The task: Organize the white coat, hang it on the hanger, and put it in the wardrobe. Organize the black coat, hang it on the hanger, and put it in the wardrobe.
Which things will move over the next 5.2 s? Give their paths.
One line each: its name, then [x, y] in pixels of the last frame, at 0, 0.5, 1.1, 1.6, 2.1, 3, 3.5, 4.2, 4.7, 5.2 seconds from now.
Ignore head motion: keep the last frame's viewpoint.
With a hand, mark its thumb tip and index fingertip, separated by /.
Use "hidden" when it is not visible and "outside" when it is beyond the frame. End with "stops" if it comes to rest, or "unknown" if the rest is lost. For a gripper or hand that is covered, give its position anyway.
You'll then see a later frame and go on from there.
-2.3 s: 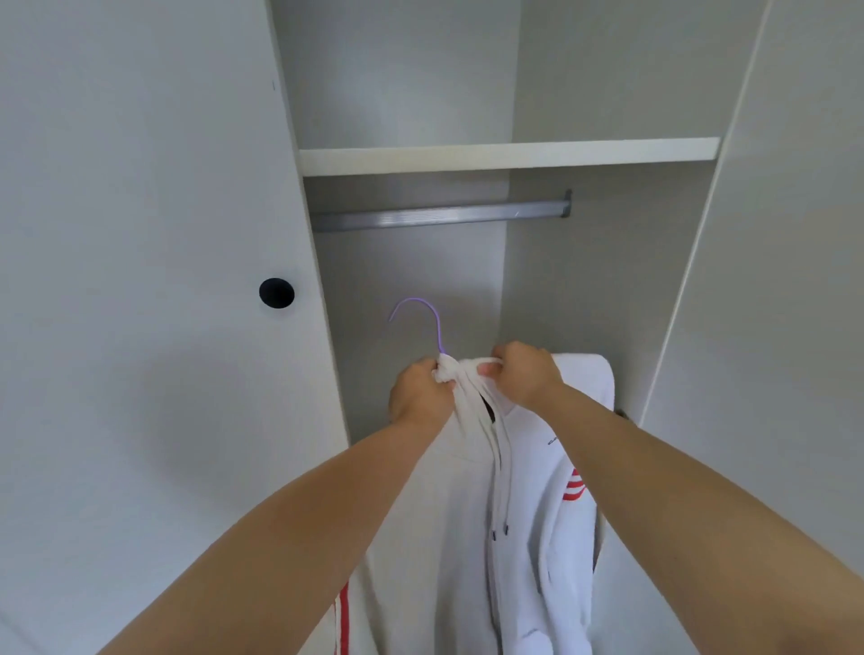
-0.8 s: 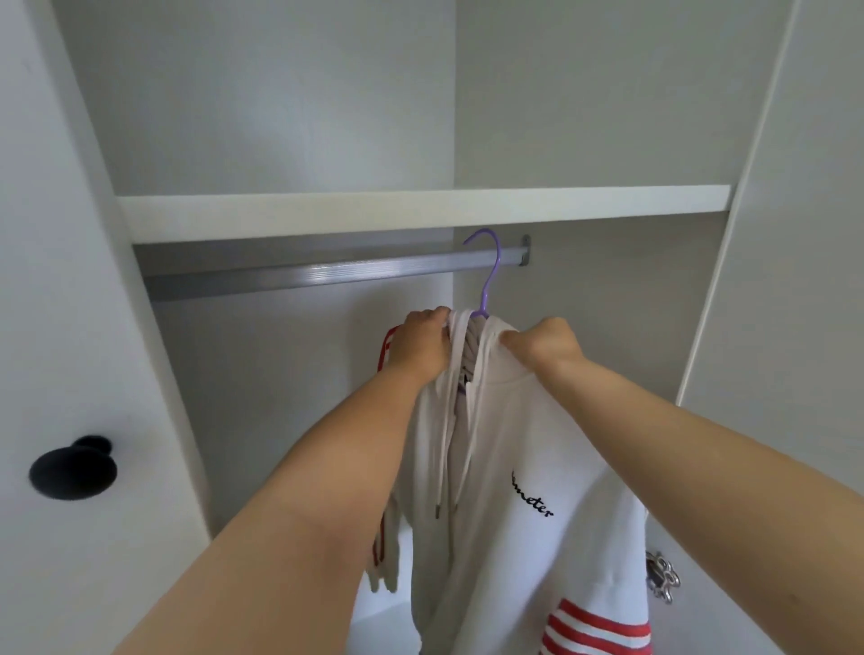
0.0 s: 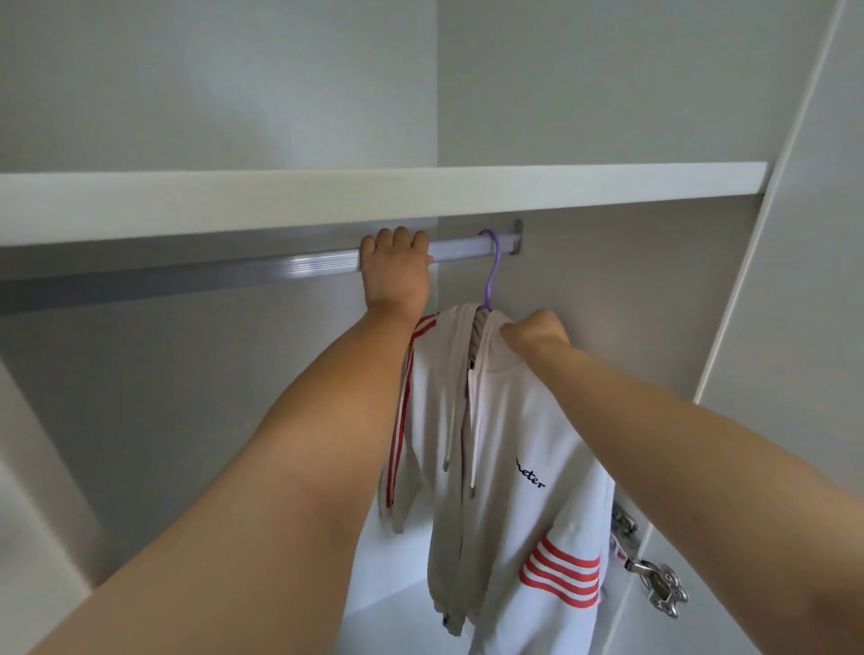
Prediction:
left hand: [418, 286]/[409, 276] [406, 274]/[408, 255] [424, 304]/[424, 255] [453, 399]/[444, 346] [547, 552]/[550, 455] unknown
right hand: [502, 321]/[516, 331] [513, 332]/[514, 330] [512, 364]/[521, 348] [524, 409]/[528, 358] [632, 593]/[670, 505] unknown

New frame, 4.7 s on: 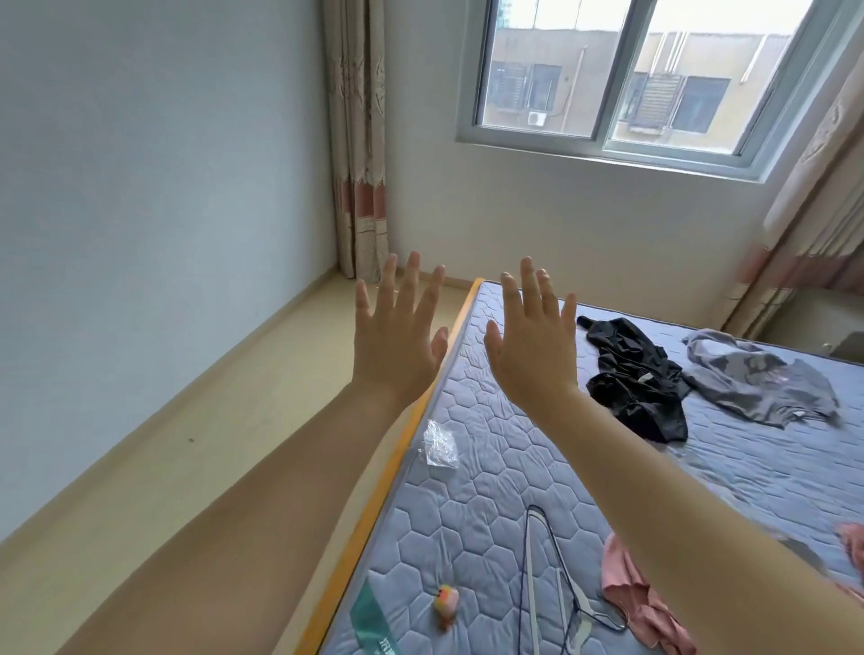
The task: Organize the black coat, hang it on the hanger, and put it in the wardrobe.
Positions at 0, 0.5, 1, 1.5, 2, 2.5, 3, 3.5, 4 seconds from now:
left hand: [441, 327]/[433, 272] [154, 290]/[152, 238] [204, 232]/[207, 193] [328, 202]/[334, 176] [425, 200]/[435, 183] [510, 256]/[522, 247] [542, 332]/[560, 319] [542, 354]/[570, 347] [545, 353]/[572, 346]
right hand: [494, 324]/[509, 277] [205, 290]/[229, 250] [242, 240]/[260, 211] [350, 209]/[364, 193] [435, 207]/[450, 197] [519, 268]/[535, 266] [551, 330]/[567, 332] [606, 363]/[614, 359] [605, 375]/[636, 375]

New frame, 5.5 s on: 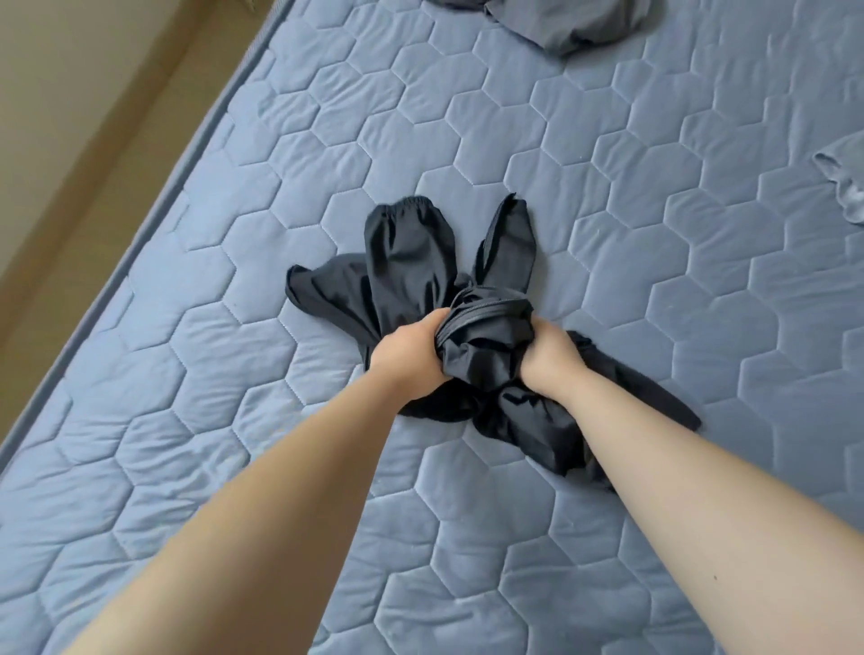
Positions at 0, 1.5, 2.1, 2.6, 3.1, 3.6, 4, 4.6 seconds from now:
black coat: [479, 344] [561, 596] hidden hidden hidden hidden hidden hidden
left hand: [464, 361]/[452, 307] [500, 582]/[505, 549] unknown
right hand: [517, 343]/[515, 332] [561, 582]/[581, 510] unknown

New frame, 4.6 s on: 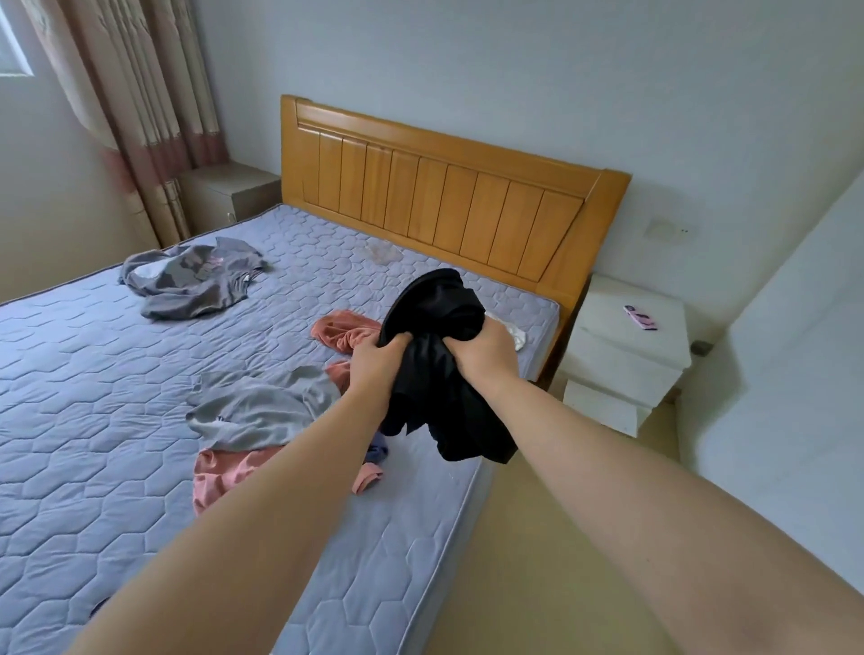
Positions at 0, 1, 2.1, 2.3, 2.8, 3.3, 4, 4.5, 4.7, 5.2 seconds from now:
black coat: [436, 367] [421, 386] [428, 426] [427, 426] [416, 426] [447, 429] [428, 436] [453, 414] [453, 379] [478, 280]
left hand: [406, 329]/[408, 338] [437, 347]/[407, 348] [460, 407]/[460, 409] [462, 408]/[461, 412] [473, 378]/[451, 375] [456, 355]/[455, 369] [462, 382]/[437, 402] [468, 342]/[466, 344] [461, 304]/[460, 311] [484, 200]/[475, 203]
right hand: [442, 331]/[449, 330] [436, 339]/[422, 319] [500, 363]/[496, 364] [474, 351]/[458, 344] [463, 354]/[468, 351] [488, 347]/[488, 342] [481, 357]/[479, 355] [487, 306]/[479, 307] [497, 275]/[496, 277] [544, 182]/[556, 184]

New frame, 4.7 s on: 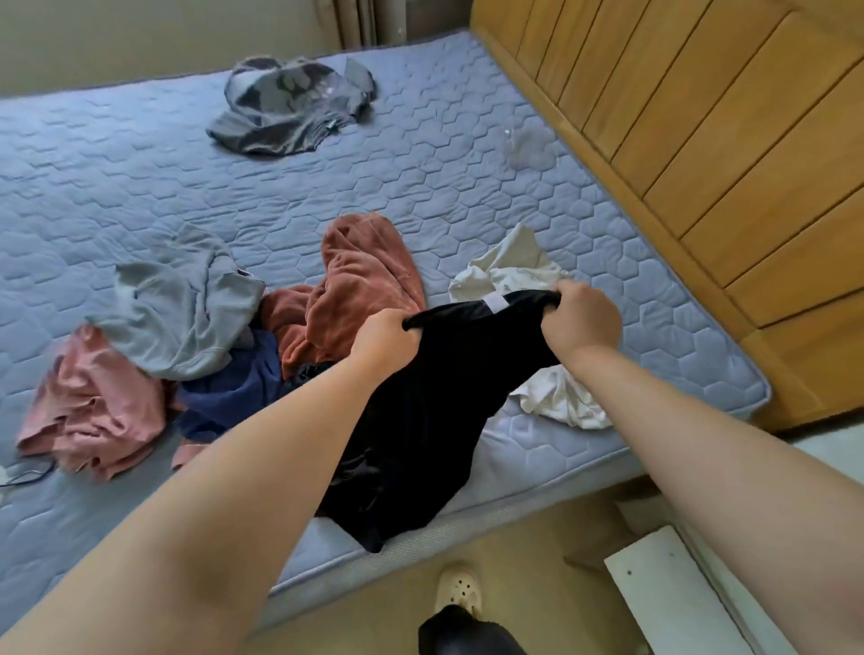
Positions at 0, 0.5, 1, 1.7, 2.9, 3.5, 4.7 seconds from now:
black coat: [425, 405] [444, 292] [503, 329] [453, 368] [439, 371] stops
dark purple wire hanger: [24, 473] [24, 473] [24, 473] [24, 473] [24, 473] outside [62, 473]
white plastic hanger: [7, 477] [7, 477] [7, 477] [7, 477] [7, 477] outside outside
left hand: [415, 320]/[415, 332] [228, 0]/[260, 17] outside [390, 219]/[382, 193] outside outside [42, 507]/[36, 513]
right hand: [556, 299]/[550, 303] outside unknown

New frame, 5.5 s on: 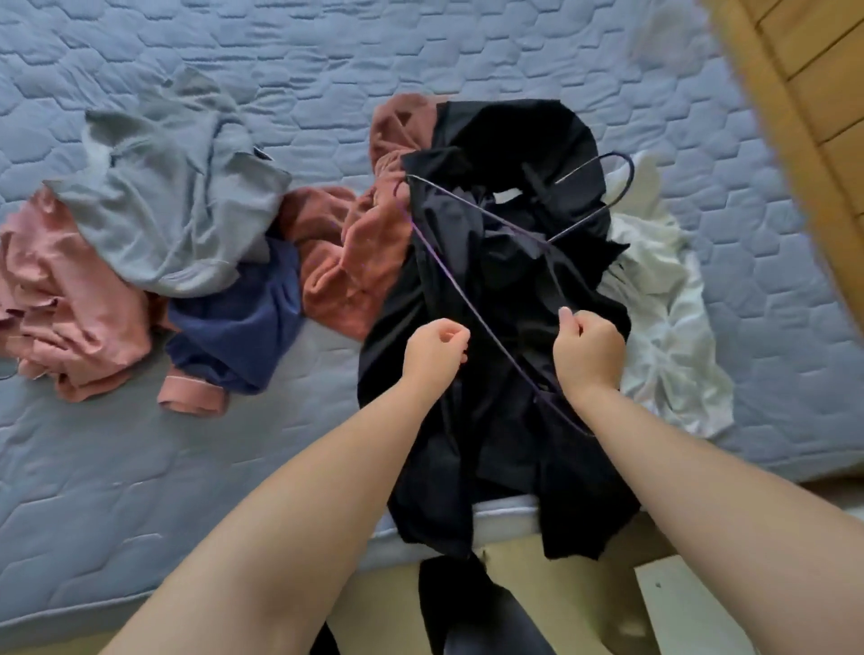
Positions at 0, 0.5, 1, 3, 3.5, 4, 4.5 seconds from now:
black coat: [493, 324] [508, 336] [498, 367] [825, 204] [805, 141] outside outside
dark purple wire hanger: [510, 284] [649, 278] [597, 274] hidden hidden hidden hidden
left hand: [462, 335]/[469, 340] [487, 253]/[486, 237] [484, 329]/[469, 325] unknown
right hand: [568, 310]/[575, 346] [683, 301]/[677, 326] [631, 300]/[621, 327] unknown

